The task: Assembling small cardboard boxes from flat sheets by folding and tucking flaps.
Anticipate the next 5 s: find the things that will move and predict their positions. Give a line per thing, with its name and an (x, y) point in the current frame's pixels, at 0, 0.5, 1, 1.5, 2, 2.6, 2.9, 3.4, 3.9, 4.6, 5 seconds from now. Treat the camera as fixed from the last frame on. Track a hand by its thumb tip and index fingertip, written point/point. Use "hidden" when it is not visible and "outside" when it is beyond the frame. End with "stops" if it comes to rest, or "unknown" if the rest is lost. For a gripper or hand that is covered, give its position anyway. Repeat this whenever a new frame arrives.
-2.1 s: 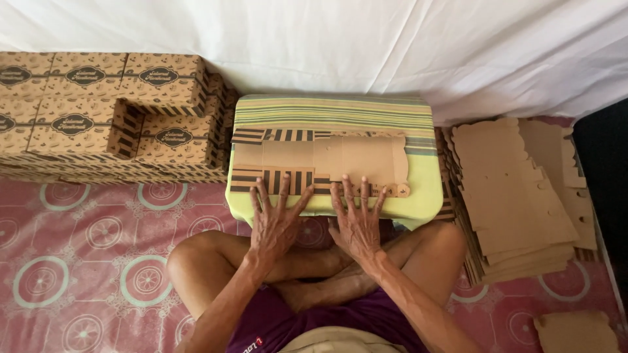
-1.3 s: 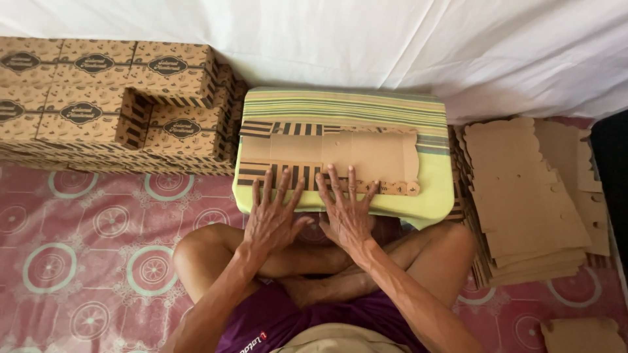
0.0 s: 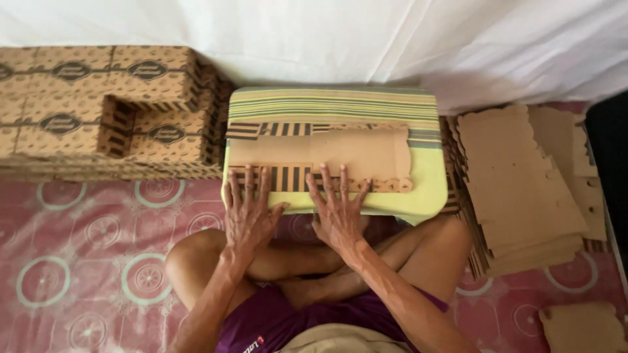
left hand: (290, 205)/(272, 170) (321, 223)/(319, 184) (315, 221)/(318, 183) (314, 222)/(318, 184) (311, 221)/(318, 184) (309, 217)/(318, 184) (308, 216)/(317, 183) (303, 215)/(310, 184) (249, 193)/(239, 165) (291, 154)/(285, 128) (287, 153)/(285, 127)
right hand: (320, 219)/(307, 177) (337, 219)/(326, 186) (365, 228)/(353, 192) (343, 220)/(330, 191) (378, 219)/(366, 193) (406, 224)/(399, 191) (385, 220)/(393, 187) (327, 219)/(325, 189) (333, 215)/(340, 181) (303, 160)/(308, 125) (297, 151)/(293, 125)

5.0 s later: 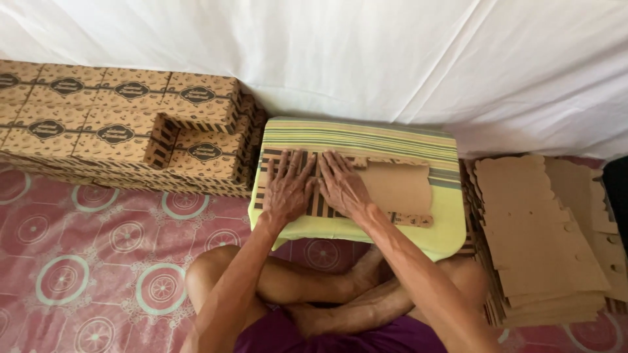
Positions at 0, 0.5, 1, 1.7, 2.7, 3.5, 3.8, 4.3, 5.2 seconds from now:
printed cardboard box blank: (341, 187) (342, 186) (343, 189) (342, 185) (326, 196) stops
left hand: (313, 181)/(314, 157) (310, 172)/(308, 150) (312, 174)/(309, 152) (331, 179)/(329, 150) (340, 169)/(326, 163) (369, 205)/(370, 176) (364, 198)/(368, 174) (369, 201)/(374, 177) (366, 198)/(366, 176)
right hand: (322, 180)/(320, 157) (318, 182)/(315, 156) (319, 185)/(318, 157) (365, 176)/(370, 157) (369, 198)/(371, 182) (382, 207)/(385, 185) (395, 210)/(399, 189) (373, 199)/(377, 180) (417, 213)/(416, 191)

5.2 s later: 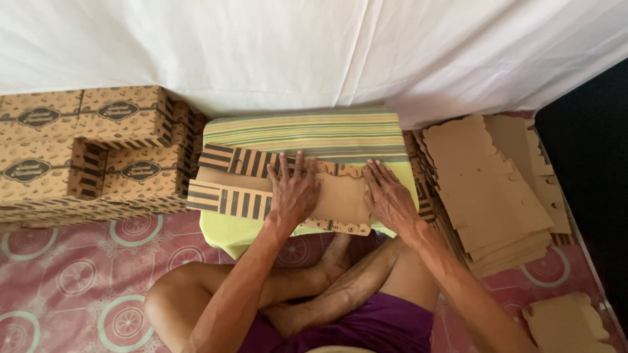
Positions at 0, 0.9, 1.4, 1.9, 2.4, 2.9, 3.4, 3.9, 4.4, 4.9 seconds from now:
left hand: (318, 183)/(315, 161) (323, 183)/(312, 160) (291, 171)/(280, 156) (239, 160)/(234, 149) (224, 161)/(216, 144) (234, 164)/(231, 142) (252, 172)/(245, 151) (264, 178)/(255, 153) (201, 183)/(189, 171) (204, 218)/(200, 212)
right hand: (370, 188)/(365, 167) (330, 188)/(326, 164) (327, 188)/(323, 161) (327, 189)/(324, 163) (327, 190)/(334, 165) (300, 200)/(310, 163) (324, 206)/(333, 170) (341, 197)/(348, 168) (374, 238)/(388, 215) (377, 195)/(377, 184)

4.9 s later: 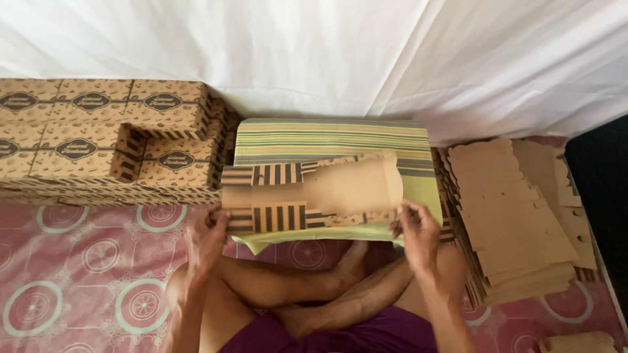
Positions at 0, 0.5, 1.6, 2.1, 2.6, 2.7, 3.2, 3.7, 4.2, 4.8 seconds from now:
printed cardboard box blank: (312, 194) (305, 168) (313, 172) stops
left hand: (227, 215)/(223, 209) (311, 266)/(307, 257) (296, 221)/(273, 202) (294, 217)/(273, 199) (288, 214)/(273, 199) (291, 216)/(275, 201) (292, 196)/(286, 179) (301, 179)/(290, 168) (301, 180)/(291, 172) (261, 178)/(254, 153)
right hand: (398, 211)/(399, 200) (352, 143)/(353, 130) (327, 220)/(333, 193) (336, 218)/(345, 189) (333, 217)/(339, 192) (334, 216)/(338, 192) (332, 201)/(338, 161) (321, 189)/(331, 158) (320, 188)/(326, 155) (359, 186)/(362, 157)

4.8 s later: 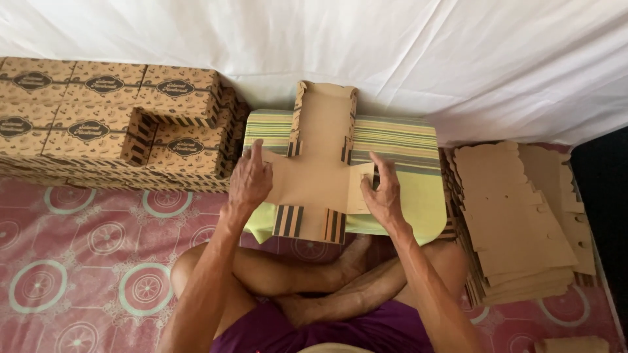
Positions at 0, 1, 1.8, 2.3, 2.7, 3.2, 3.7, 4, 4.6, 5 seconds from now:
printed cardboard box blank: (318, 163) (318, 164) (326, 163) (341, 168) (340, 167) (339, 167) (340, 166) (335, 162) stops
left hand: (267, 166)/(263, 141) (280, 211)/(272, 179) (305, 212)/(299, 190) (329, 224)/(322, 209) (324, 226)/(316, 208) (322, 227)/(315, 205) (319, 224)/(316, 209) (316, 221)/(314, 210) (310, 219)/(307, 209) (314, 216)/(305, 205)
right hand: (365, 180)/(370, 151) (344, 216)/(363, 180) (374, 191)/(369, 178) (354, 199)/(358, 198) (365, 246)/(370, 232) (338, 255)/(345, 246) (326, 211)/(334, 217) (320, 203)/(328, 206) (324, 203)/(332, 210) (324, 202)/(331, 212)

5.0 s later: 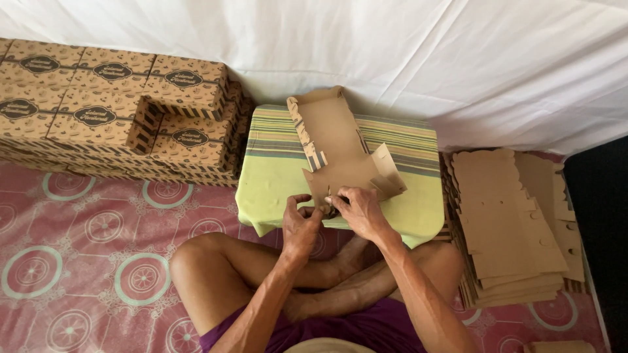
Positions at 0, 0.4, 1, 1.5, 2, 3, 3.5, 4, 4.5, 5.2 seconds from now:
printed cardboard box blank: (341, 157) (340, 157) (341, 157) (341, 157) (339, 155) (345, 156) (352, 153) stops
left hand: (321, 209)/(311, 199) (323, 207)/(315, 203) (325, 205)/(322, 212) (319, 207)/(323, 216) (321, 209)/(326, 213) (308, 138)/(299, 142) (320, 141)/(319, 153) (321, 160)/(320, 169) (325, 169)/(309, 165) (315, 173)/(306, 169)
right hand: (331, 196)/(338, 207) (328, 198)/(337, 207) (328, 202)/(333, 205) (331, 201)/(330, 201) (331, 204)/(327, 200) (327, 211)/(330, 209) (327, 208)/(330, 204) (334, 178)/(335, 165) (331, 173)/(330, 170) (330, 171)/(328, 170)

